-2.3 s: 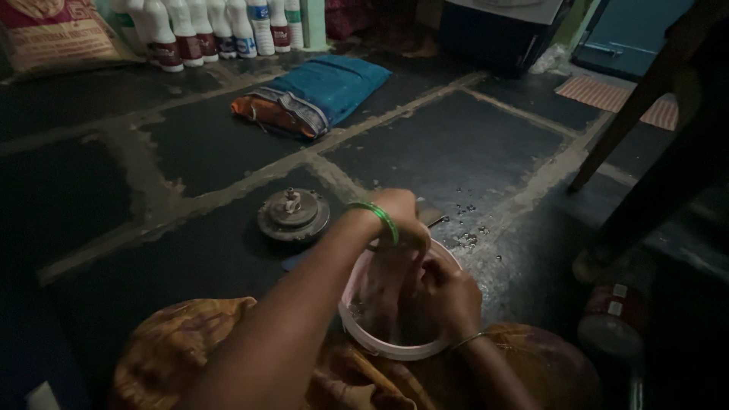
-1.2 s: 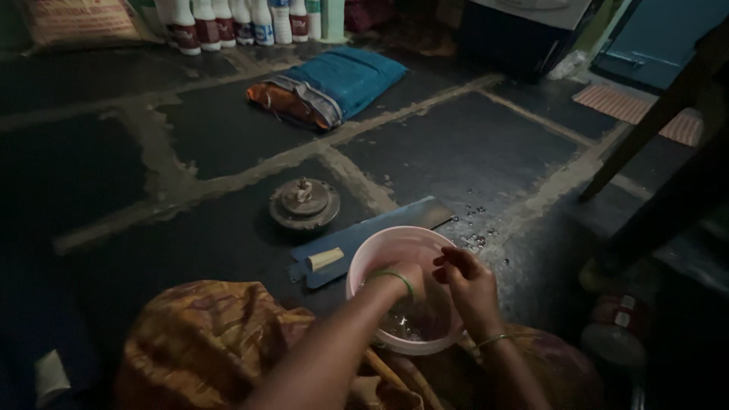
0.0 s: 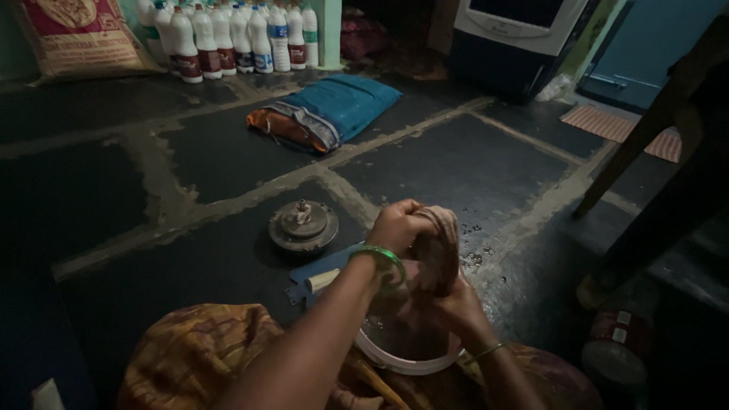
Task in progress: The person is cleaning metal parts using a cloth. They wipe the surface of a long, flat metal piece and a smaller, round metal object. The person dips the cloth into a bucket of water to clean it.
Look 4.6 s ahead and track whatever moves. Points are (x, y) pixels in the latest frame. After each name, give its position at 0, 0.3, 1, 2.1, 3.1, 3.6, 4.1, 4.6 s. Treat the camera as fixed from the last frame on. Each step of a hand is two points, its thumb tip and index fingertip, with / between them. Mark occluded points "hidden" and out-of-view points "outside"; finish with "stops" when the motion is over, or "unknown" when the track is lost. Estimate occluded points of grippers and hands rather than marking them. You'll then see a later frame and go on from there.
small pinkish-brown cloth: (437, 251) (414, 271) (428, 283) (415, 277) (417, 292) (417, 276) (424, 281) (423, 282)
left hand: (431, 227)/(432, 216) (390, 254)/(391, 242) (413, 256)/(426, 274) (437, 305)/(435, 299) (401, 294)/(399, 269) (435, 301)/(428, 292) (435, 306)/(436, 315) (430, 321)/(426, 317)
right hand: (416, 296)/(423, 269) (439, 291)/(437, 262) (446, 276)/(438, 267) (426, 258)/(420, 246) (415, 266)/(427, 265) (431, 261)/(421, 252) (425, 270)/(415, 248) (411, 271)/(410, 259)

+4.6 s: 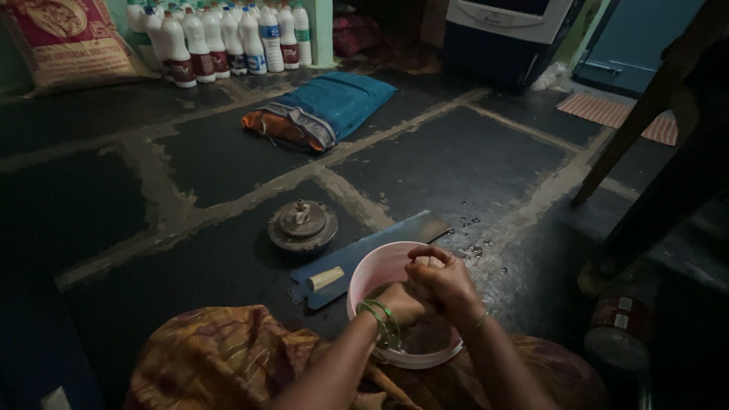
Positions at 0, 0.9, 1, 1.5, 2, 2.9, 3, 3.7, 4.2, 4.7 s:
small pinkish-brown cloth: (425, 277) (418, 293) (416, 291) (420, 267) (425, 281) (406, 283) (404, 283) (409, 291) (420, 292) (431, 284)
pink plastic bucket: (410, 305) (410, 305) (410, 305) (410, 305) (410, 305) (410, 305) (410, 305) (410, 305) (416, 313) (433, 321)
left hand: (433, 315)/(429, 311) (409, 301)/(406, 288) (409, 302)/(404, 289) (428, 297)/(427, 298) (438, 300)/(436, 312) (418, 306)/(389, 266) (418, 305)/(390, 265) (416, 302)/(411, 290) (402, 318)/(404, 297) (427, 323)/(414, 285)
right hand: (412, 266)/(411, 254) (415, 261)/(412, 258) (413, 258)/(410, 255) (432, 250)/(410, 234) (420, 256)/(413, 246) (407, 264)/(401, 259) (408, 264)/(402, 260) (419, 261)/(416, 260) (451, 273)/(451, 266) (487, 307)/(493, 285)

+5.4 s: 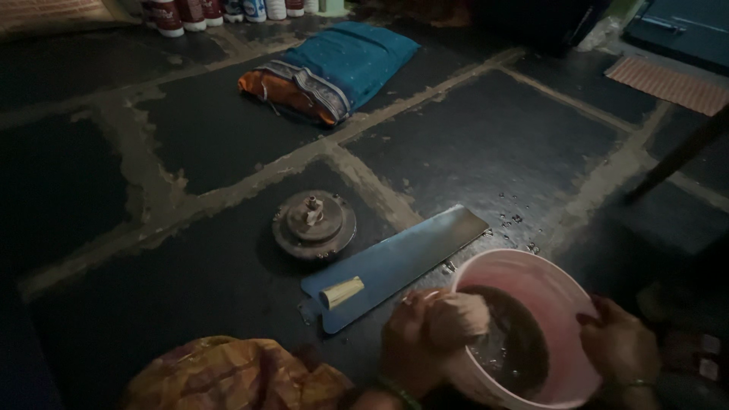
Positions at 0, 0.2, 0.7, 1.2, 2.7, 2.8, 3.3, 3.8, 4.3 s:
small pinkish-brown cloth: (458, 318) (414, 325) (381, 341) stops
long flat blue metal fan blade: (395, 264) (395, 264) (395, 264) (393, 259) (424, 238) (429, 231) (468, 273) (461, 224) (444, 229)
left hand: (471, 335)/(439, 292) (421, 344)/(401, 306) (351, 311)/(335, 304) (334, 308)/(327, 310) (265, 200)/(265, 176) (274, 192)/(272, 165) (403, 204)/(378, 163) (439, 198)/(417, 159) (422, 209)/(405, 161)
right hand: (587, 318)/(595, 304) (602, 320)/(612, 305) (499, 328)/(498, 309) (497, 328)/(496, 317) (459, 338)/(464, 335) (462, 337)/(466, 337) (478, 271)/(474, 283) (453, 209)/(429, 215) (449, 218)/(421, 215)

